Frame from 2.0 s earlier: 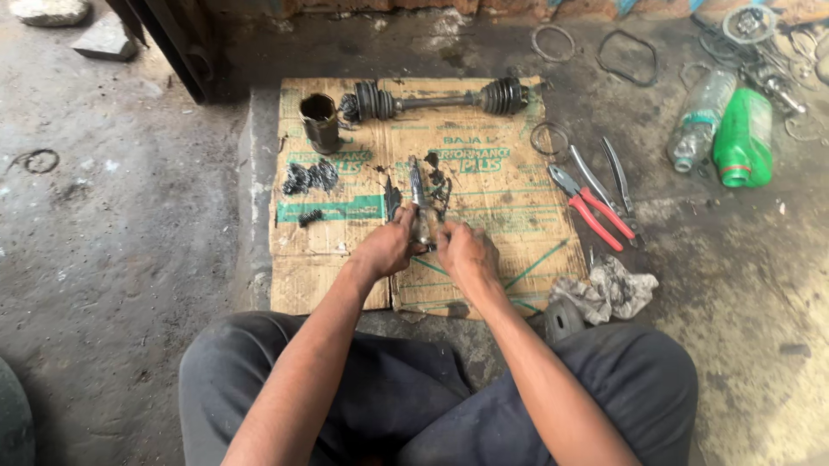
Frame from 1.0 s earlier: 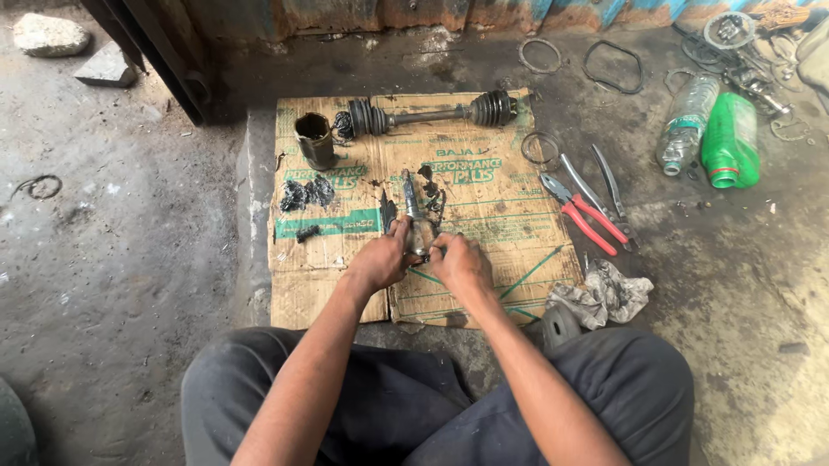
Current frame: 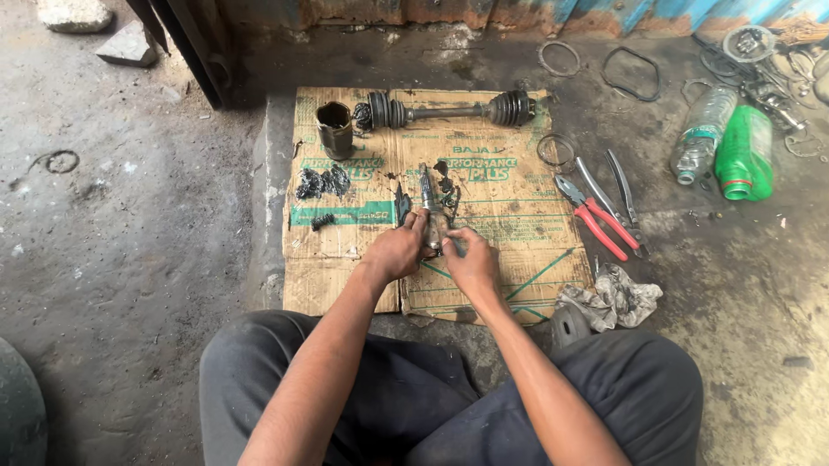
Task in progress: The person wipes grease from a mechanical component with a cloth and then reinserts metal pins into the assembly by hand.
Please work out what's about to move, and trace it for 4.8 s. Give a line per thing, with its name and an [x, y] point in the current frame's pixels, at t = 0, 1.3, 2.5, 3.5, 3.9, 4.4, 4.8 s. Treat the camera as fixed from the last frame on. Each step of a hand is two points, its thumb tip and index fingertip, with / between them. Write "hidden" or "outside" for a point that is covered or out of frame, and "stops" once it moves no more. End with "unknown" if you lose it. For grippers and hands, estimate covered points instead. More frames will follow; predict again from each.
left hand: [406, 256]/[418, 207] [429, 252]/[424, 215] [432, 256]/[421, 206] [425, 255]/[424, 205] stops

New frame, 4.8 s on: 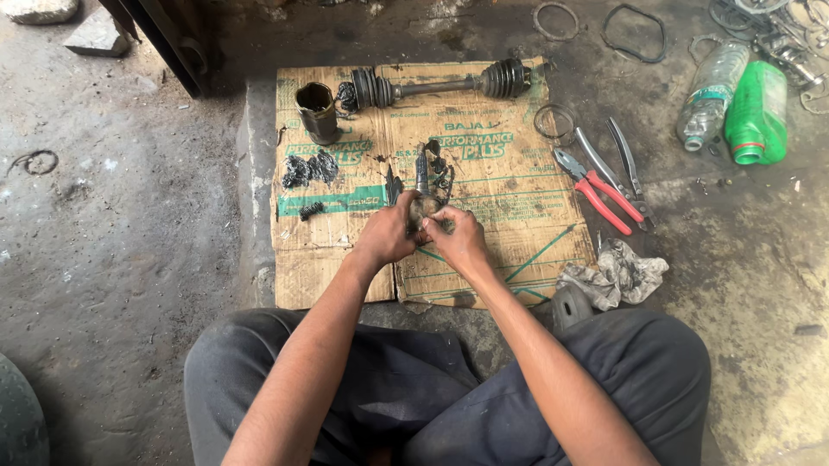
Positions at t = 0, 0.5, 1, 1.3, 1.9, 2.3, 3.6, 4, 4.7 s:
right hand: [426, 224]/[431, 228] [429, 219]/[432, 222] [428, 218]/[432, 219] [431, 221]/[435, 222] [428, 218]/[432, 214] [436, 230]/[440, 228] [441, 232]/[444, 223] [445, 226]/[453, 213] [440, 234]/[448, 229]

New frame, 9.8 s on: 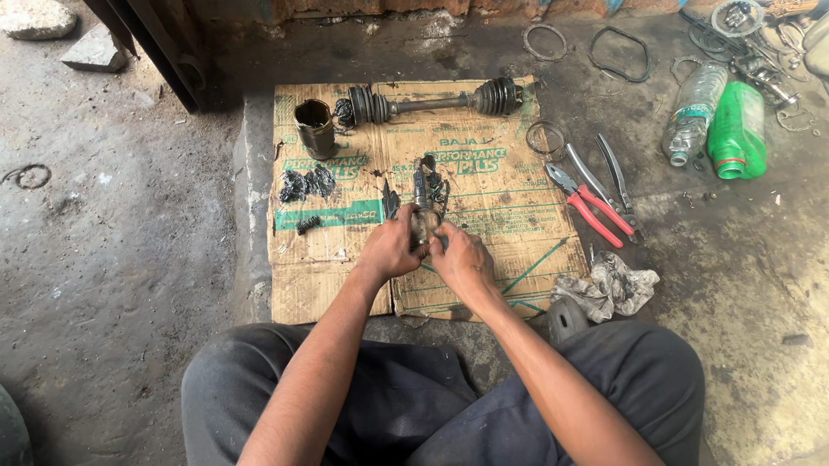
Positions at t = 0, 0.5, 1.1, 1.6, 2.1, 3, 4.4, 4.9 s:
right hand: [434, 242]/[438, 237] [435, 241]/[435, 240] [434, 239]/[435, 238] [433, 238]/[436, 236] [442, 226]/[445, 223] [445, 236]/[443, 232] [433, 242]/[440, 241] [442, 227]/[447, 224]

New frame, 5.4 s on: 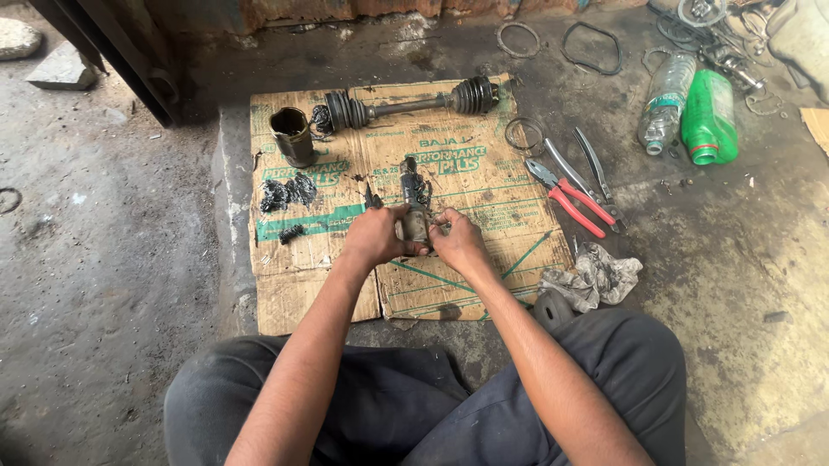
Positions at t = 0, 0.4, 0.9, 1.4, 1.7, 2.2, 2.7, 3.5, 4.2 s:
right hand: [432, 227]/[437, 224] [441, 263]/[445, 251] [433, 250]/[440, 240] [433, 252]/[438, 251] [432, 249]/[439, 243] [436, 255]/[437, 249] [434, 253]/[433, 248] [431, 245]/[434, 243] [426, 244]/[428, 238]

